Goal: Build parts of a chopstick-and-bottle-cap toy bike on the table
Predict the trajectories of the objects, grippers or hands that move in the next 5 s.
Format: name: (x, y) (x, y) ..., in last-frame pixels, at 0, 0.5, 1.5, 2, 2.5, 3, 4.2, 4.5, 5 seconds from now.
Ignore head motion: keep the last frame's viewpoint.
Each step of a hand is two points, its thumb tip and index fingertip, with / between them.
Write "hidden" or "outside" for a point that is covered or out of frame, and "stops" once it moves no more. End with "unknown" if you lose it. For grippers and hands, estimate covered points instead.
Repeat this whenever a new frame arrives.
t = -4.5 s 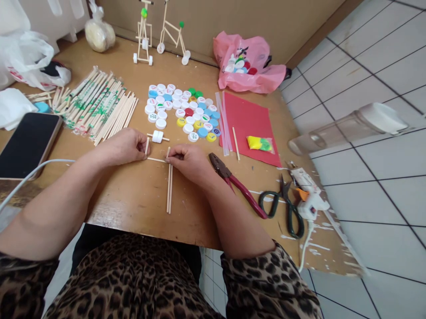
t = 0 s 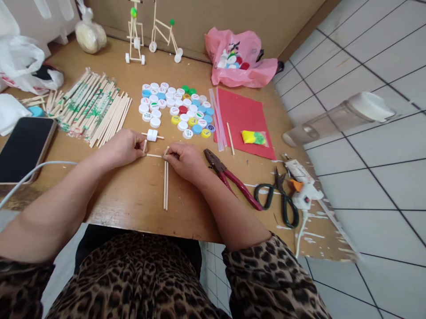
short wooden stick: (144, 147) (145, 147) (144, 147) (146, 147) (140, 138) hidden (151, 137) (154, 140) (162, 154)
short wooden stick: (166, 152) (166, 152) (170, 148) (170, 146) (172, 145) (174, 143) (176, 144) (174, 146) (168, 149)
right hand: (165, 155)/(165, 160) (165, 155)/(165, 161) (165, 154)/(166, 157) (165, 151)/(165, 152) (166, 148)/(168, 154) (168, 145)/(169, 148) (169, 139)/(174, 147) (166, 142)/(170, 144) (161, 149)/(158, 142)

